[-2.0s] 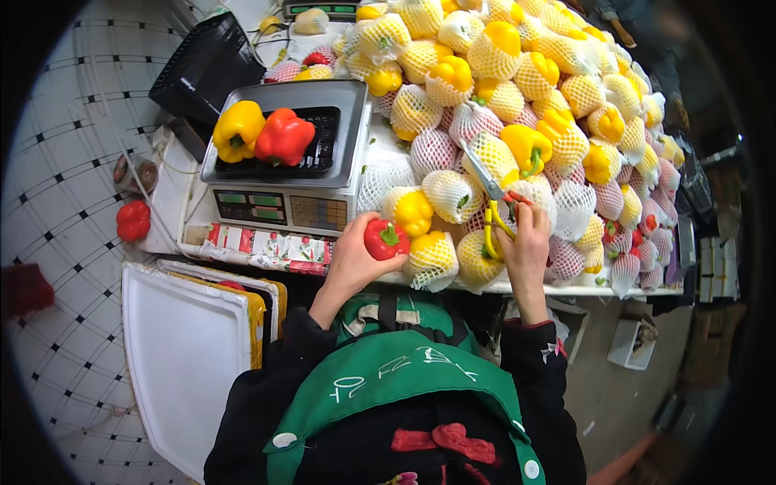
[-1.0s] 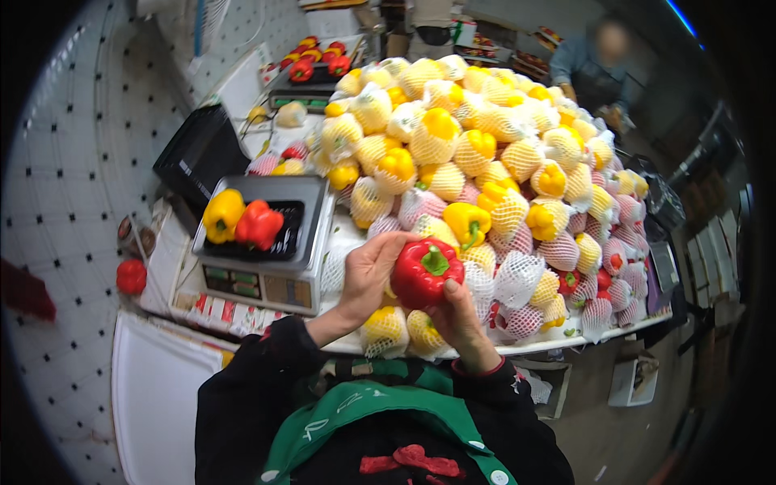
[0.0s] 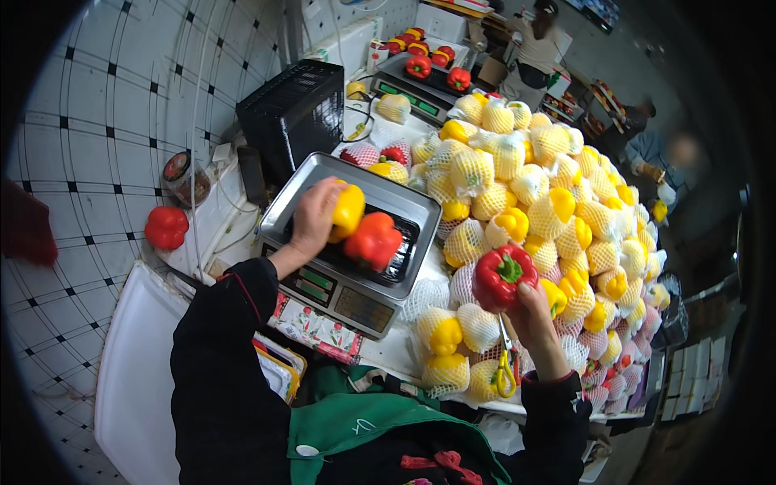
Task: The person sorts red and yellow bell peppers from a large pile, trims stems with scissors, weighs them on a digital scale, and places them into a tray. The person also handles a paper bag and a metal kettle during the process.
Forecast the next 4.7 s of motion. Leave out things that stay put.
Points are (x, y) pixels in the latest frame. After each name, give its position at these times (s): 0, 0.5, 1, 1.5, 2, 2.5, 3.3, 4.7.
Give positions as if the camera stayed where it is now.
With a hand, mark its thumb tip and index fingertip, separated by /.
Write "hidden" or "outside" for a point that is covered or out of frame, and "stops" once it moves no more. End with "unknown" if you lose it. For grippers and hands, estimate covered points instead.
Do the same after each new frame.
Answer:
small dark red bell pepper: (503, 278) (307, 200) (307, 215) (307, 215) (322, 206) (319, 193) (339, 207) (323, 201)
large yellow bell pepper: (344, 211) (356, 242) (357, 233) (357, 233) (357, 233) (363, 236) (360, 229) (360, 229)
orange-red bell pepper: (373, 240) (406, 260) (398, 257) stops
left hand: (338, 190)/(342, 186) (399, 286)/(389, 276) (243, 78)/(257, 59) (273, 140)/(311, 133) (332, 234)/(337, 176) (361, 239)/(374, 214) (365, 168)/(357, 184) (544, 365)/(537, 373)
right hand: (522, 286)/(509, 252) (325, 228)/(305, 181) (400, 128)/(380, 66) (527, 132)/(527, 115) (408, 287)/(429, 226) (405, 294)/(426, 234) (447, 370)/(453, 344) (602, 368)/(604, 361)

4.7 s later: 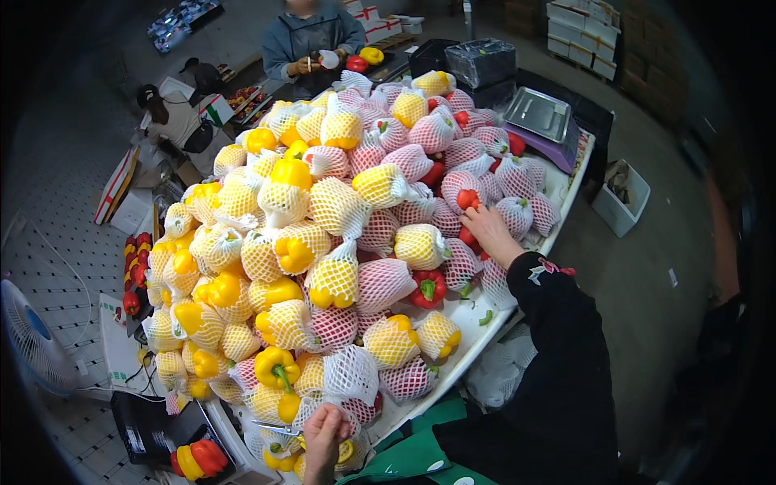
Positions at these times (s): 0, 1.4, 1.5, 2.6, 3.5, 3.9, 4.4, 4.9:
red bell pepper with green stem: (473, 235) (350, 381) (336, 399) (229, 450) (234, 457) (226, 461) outside (201, 479)
scissors with yellow and red handles: (295, 433) (295, 433) (295, 433) (314, 420) (309, 445) (314, 425) (294, 450) (294, 450)
left hand: (334, 410)/(341, 420) (381, 400)/(319, 366) (363, 421)/(307, 384) (222, 470)/(227, 440) (224, 473)/(230, 443) (225, 469)/(219, 454) outside (209, 480)/(189, 484)
right hand: (474, 226)/(466, 220) (348, 368)/(338, 355) (332, 371)/(333, 374) (341, 429)/(337, 411) (327, 463)/(328, 442) (328, 431)/(332, 422) (262, 451)/(228, 432) (216, 456)/(182, 432)

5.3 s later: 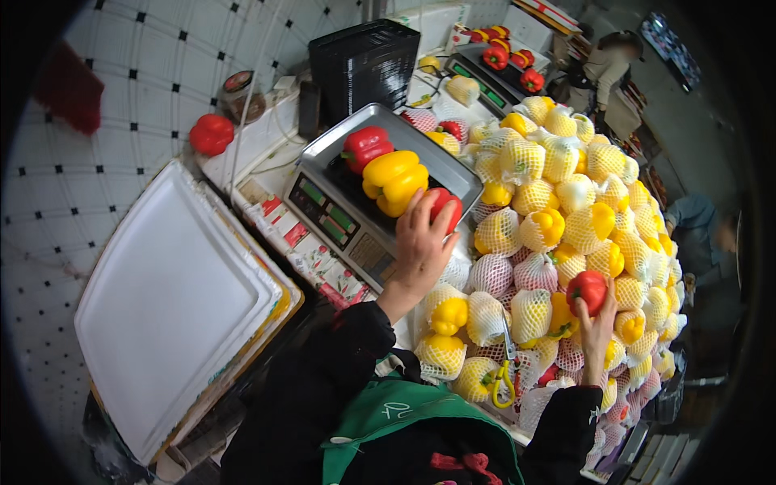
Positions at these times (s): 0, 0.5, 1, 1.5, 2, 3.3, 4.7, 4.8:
orange-red bell pepper: (587, 292) (585, 282) (574, 280) (568, 283) (568, 287) (463, 258) (467, 248) (467, 248)
left hand: (457, 237)/(455, 202) (566, 135)/(547, 125) (341, 103)/(343, 104) (372, 135)/(371, 126) (377, 149)/(375, 130) (389, 101)/(393, 102) (476, 71)/(475, 81) (479, 62)/(482, 76)
right hand: (581, 301)/(610, 277) (601, 294)/(617, 277) (573, 301)/(572, 308) (567, 293)/(583, 268) (561, 307)/(586, 272) (467, 294)/(461, 257) (523, 342)/(532, 310) (518, 361)/(529, 329)

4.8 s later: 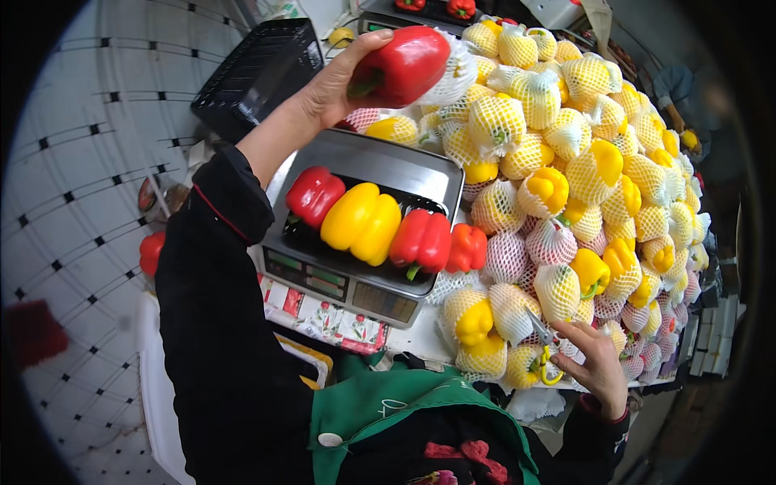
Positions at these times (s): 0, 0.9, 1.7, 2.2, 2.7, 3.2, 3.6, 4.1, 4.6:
long red bell pepper half in foam net: (407, 65) (522, 216) (546, 269) stops
scissors with yellow and red handles: (546, 343) (546, 343) (546, 343) (545, 338) (560, 342) (549, 326) (509, 279) (518, 298) (512, 297)
empty white foam net: hidden (596, 376) (606, 368) (599, 364) (564, 330) (643, 365) (618, 349) (630, 362) (635, 340)
yellow bell pepper with green stem: hidden (609, 338) (609, 338) (609, 338) (609, 338) (609, 338) (609, 338) (609, 330) (584, 338)
left hand: (390, 36)/(401, 43) (531, 213)/(499, 176) (545, 320)/(551, 300) (551, 377)/(557, 367) (568, 410)/(558, 375) (551, 468)/(544, 426) (531, 349)/(545, 346) (546, 371)/(564, 372) (570, 370)/(595, 358)
right hand: (555, 361)/(558, 325) (518, 397)/(532, 376) (591, 372)/(603, 359) (575, 360)/(594, 338) (570, 324)/(576, 313) (637, 382)/(651, 375) (579, 351)/(603, 332) (624, 334)/(627, 328) (630, 349)/(634, 346)

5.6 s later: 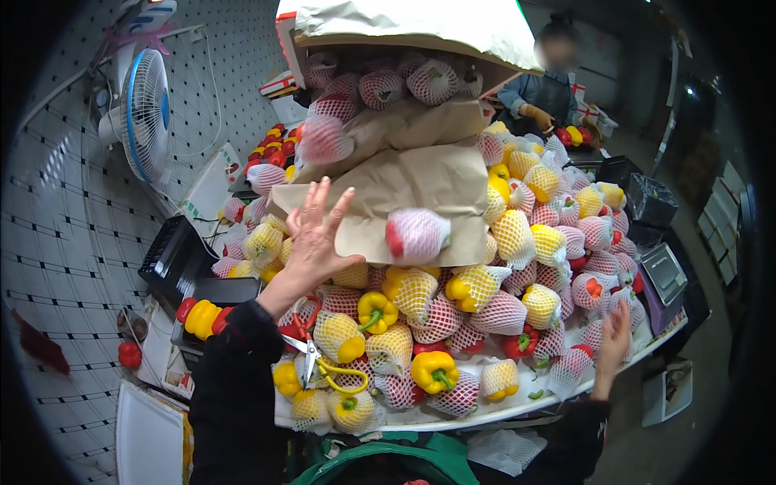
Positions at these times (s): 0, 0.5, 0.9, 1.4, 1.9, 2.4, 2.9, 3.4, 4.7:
brown packing paper: (394, 194) (394, 194) (394, 194) (390, 199) (365, 188) (375, 226) (350, 197) (365, 210) (340, 206)
left hand: (357, 264)/(351, 197) (310, 209)/(302, 189) (299, 189)/(283, 163) (379, 153)/(370, 130) (299, 156)/(310, 140) (208, 218)/(206, 217) (279, 168)/(268, 157) (342, 185)/(339, 152) (264, 206)/(244, 190)
right hand: (606, 322)/(620, 304) (528, 178)/(546, 162) (505, 119)/(516, 108) (484, 94)/(490, 91) (456, 110)/(472, 98) (425, 137)/(434, 117) (412, 149)/(394, 130) (445, 159)/(446, 134) (391, 186)/(397, 172)

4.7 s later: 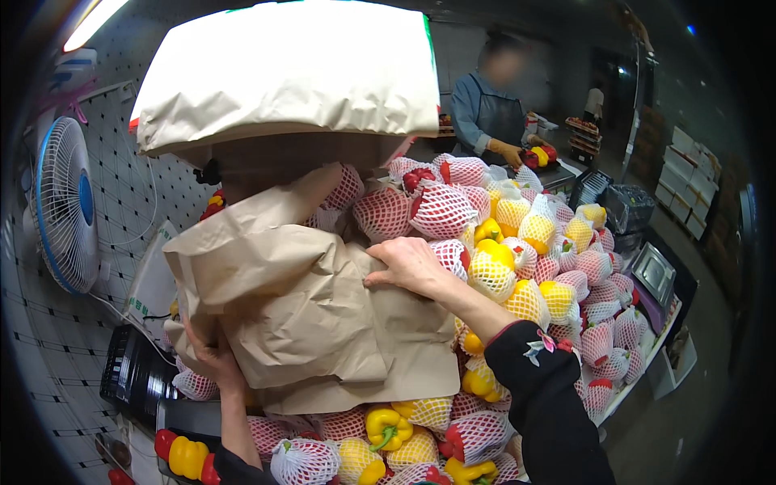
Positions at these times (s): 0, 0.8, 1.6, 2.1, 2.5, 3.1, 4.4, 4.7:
brown packing paper: (315, 309) (338, 264) (181, 175) (150, 268) (417, 257) (547, 398) (706, 384) hidden
left hand: (222, 324)/(192, 307) (324, 268)/(325, 251) (137, 246)/(135, 235) (124, 258)/(125, 241) (365, 336)/(369, 316) (511, 461)/(524, 438) outside outside
right hand: (375, 276)/(378, 255) (432, 244)/(435, 215) (476, 215)/(481, 190) (377, 387)/(390, 226) (426, 340)/(456, 244) (601, 390)/(600, 347) unknown

